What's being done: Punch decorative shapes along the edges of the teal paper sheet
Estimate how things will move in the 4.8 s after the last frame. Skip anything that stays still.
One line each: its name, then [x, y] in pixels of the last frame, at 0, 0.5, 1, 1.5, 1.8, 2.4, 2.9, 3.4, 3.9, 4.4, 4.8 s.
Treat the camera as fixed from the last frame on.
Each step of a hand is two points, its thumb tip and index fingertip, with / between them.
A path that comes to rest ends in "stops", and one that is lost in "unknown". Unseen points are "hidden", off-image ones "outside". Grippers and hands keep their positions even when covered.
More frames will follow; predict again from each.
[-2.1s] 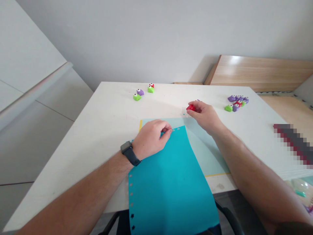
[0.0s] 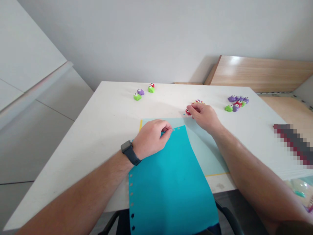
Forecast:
right hand: [188, 108]/[188, 111] [186, 114]/[186, 111] [190, 110]/[190, 109] [190, 108]/[190, 111] [190, 108]/[190, 111] [189, 111]/[188, 112] [190, 109]/[190, 113] [190, 109]/[190, 114] [190, 108]/[189, 112] [191, 105]/[189, 104] [191, 111]/[188, 112]

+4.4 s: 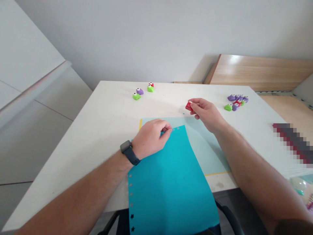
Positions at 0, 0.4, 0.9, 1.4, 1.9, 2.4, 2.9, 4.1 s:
small red craft punch: [189, 107] [186, 114] [186, 114] [188, 111] [191, 107] [188, 109] [187, 110] [182, 116]
right hand: [190, 105]/[188, 103] [191, 111]/[188, 111] [184, 116]/[185, 115] [188, 114]/[186, 107] [190, 109]/[189, 103] [191, 106]/[185, 106] [191, 106]/[185, 107] [184, 117]/[180, 110]

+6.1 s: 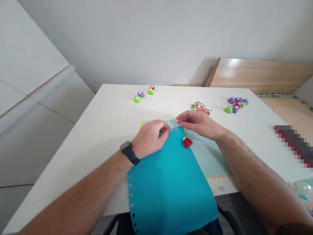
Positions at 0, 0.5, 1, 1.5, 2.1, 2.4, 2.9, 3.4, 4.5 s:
small red craft punch: [187, 142] [186, 141] [191, 126] [189, 123] [188, 123] [188, 122] [181, 122] [182, 126] [182, 127]
right hand: [182, 125]/[178, 120] [188, 148]/[184, 140] [191, 132]/[189, 125] [189, 130]/[184, 124] [186, 129]/[181, 120] [185, 127]/[185, 123] [182, 125]/[176, 120] [182, 130]/[176, 126] [183, 133]/[178, 131]

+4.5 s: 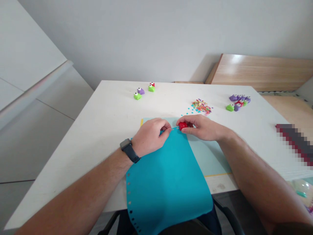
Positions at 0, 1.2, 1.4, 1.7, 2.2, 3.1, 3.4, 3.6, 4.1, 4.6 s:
right hand: [183, 131]/[178, 129] [183, 132]/[177, 129] [181, 131]/[178, 128] [181, 128]/[177, 123] [182, 127]/[177, 125] [181, 126]/[177, 124] [180, 125]/[177, 123] [180, 125]/[176, 124] [179, 124]/[176, 123] [179, 121]/[176, 124]

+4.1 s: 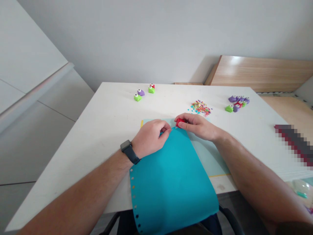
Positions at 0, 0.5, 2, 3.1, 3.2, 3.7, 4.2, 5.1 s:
small red craft punch: [180, 122] [179, 123] [183, 125] [181, 123] [182, 123] [183, 119] [191, 119] [193, 119]
right hand: [179, 125]/[176, 125] [179, 122]/[176, 125] [182, 129]/[179, 128] [181, 127]/[177, 125] [181, 126]/[177, 125] [182, 120]/[179, 120] [188, 114]/[186, 121] [184, 125]/[180, 121]

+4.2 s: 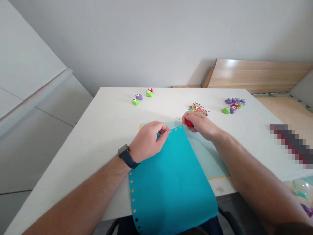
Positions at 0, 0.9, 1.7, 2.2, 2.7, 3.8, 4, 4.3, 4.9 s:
teal paper sheet: [170, 178] [172, 177] [173, 178] [172, 178] [172, 179] [170, 181] [170, 181] [170, 182] [170, 185]
small red craft punch: [189, 122] [190, 121] [190, 122] [190, 123] [190, 125] [184, 125] [184, 126] stops
right hand: [185, 117]/[184, 124] [181, 128]/[178, 124] [181, 128]/[178, 126] [180, 131]/[178, 129] [181, 132]/[178, 131] [175, 130]/[174, 130] [176, 131]/[174, 130] [176, 132]/[175, 132] [177, 135]/[176, 134]

